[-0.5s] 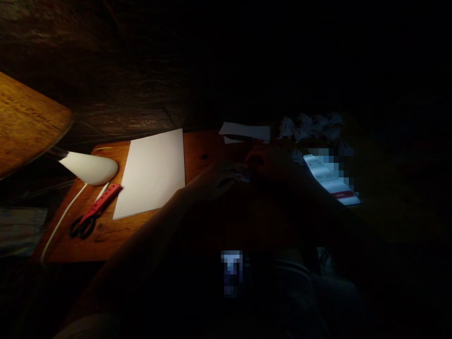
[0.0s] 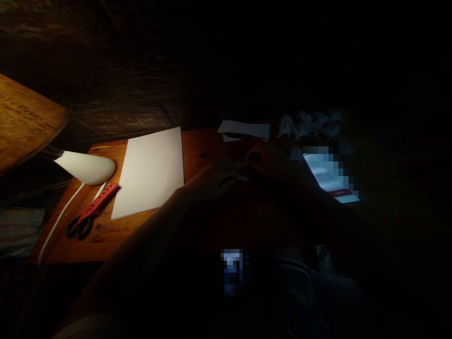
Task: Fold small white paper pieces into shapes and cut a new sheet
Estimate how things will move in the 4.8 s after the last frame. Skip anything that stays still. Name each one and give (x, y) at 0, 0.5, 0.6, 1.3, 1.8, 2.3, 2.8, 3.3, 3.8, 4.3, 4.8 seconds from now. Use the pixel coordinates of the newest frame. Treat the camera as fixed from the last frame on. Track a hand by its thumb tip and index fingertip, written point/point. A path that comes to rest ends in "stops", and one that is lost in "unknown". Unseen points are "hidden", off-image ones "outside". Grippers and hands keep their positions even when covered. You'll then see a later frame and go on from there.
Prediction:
right hand: (249, 162)/(244, 163) (247, 163)/(243, 165) (248, 163)/(243, 165) (245, 159)/(246, 162) (244, 162)/(246, 163) (247, 161)/(245, 164) (247, 161)/(245, 163) (246, 162)/(244, 156) stops

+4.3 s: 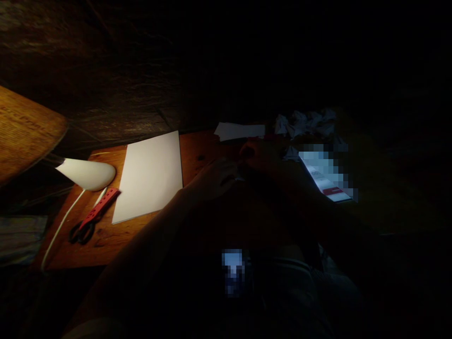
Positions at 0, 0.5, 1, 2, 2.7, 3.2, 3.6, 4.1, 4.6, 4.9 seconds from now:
left hand: (233, 179)/(237, 181) (233, 179)/(236, 181) (233, 179)/(236, 181) (225, 172)/(232, 173) (224, 172)/(237, 169) stops
right hand: (240, 163)/(239, 156) (241, 163)/(239, 155) (243, 163)/(240, 157) (241, 160)/(239, 159) (240, 163)/(237, 162) (244, 164)/(238, 167) stops

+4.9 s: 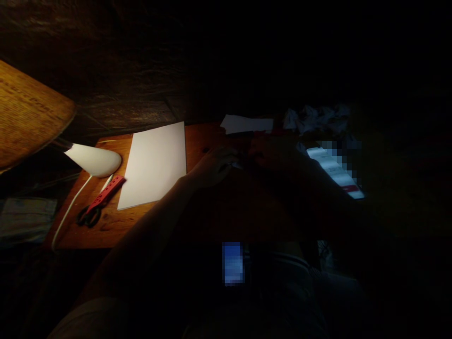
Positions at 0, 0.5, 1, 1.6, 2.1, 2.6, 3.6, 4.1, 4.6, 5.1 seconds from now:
small folded white paper: (237, 165) (238, 165) (234, 163) (238, 159) (239, 162) (240, 160) (236, 162) (234, 161) (237, 151) (236, 154)
left hand: (229, 166)/(240, 164) (228, 166)/(239, 165) (228, 166)/(239, 161) (227, 167)/(239, 163) (227, 168)/(238, 164) (228, 167)/(239, 165) (228, 167)/(238, 156) (229, 165)/(235, 157) (233, 149)/(229, 146) (235, 155)/(228, 147)
right hand: (255, 157)/(246, 161) (256, 151)/(246, 155) (258, 163)/(247, 166) (252, 170)/(247, 173) (253, 170)/(249, 175) (254, 168)/(250, 173) (253, 163)/(246, 160) (245, 162)/(239, 156) (237, 157)/(237, 149) (239, 148)/(240, 147)

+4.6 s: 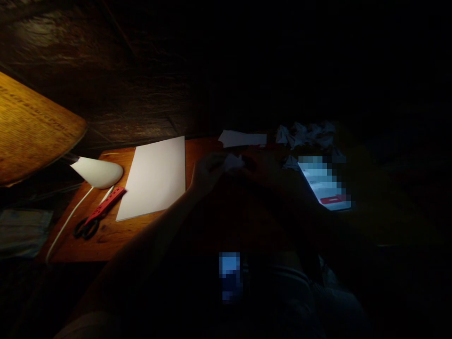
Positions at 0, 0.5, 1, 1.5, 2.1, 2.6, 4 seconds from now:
small folded white paper: (234, 164) (232, 166) (232, 177) stops
left hand: (229, 162)/(226, 159) (231, 167)/(225, 159) (234, 171)/(229, 161) (233, 176)/(237, 174) (233, 180)/(236, 179) stops
right hand: (233, 169)/(233, 161) (236, 161)/(237, 160) (234, 170)/(238, 166) (241, 168)/(240, 166) (245, 176)/(241, 177) (240, 182)/(242, 181) (241, 175)/(242, 176)

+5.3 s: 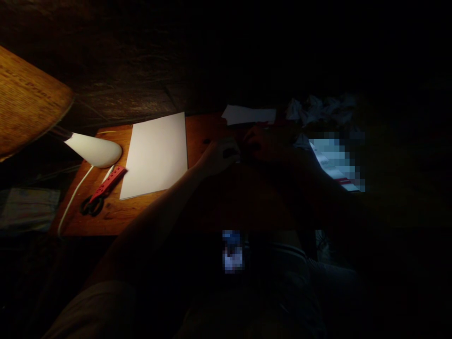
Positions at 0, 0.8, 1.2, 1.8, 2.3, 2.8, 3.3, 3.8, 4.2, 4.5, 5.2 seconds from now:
left hand: (236, 158)/(238, 158) (238, 159)/(236, 160) (239, 160)/(237, 161) (235, 162)/(240, 163) (235, 163)/(239, 162) (234, 163)/(240, 163) (236, 162)/(238, 163) (225, 161)/(239, 164) (225, 163)/(238, 165) stops

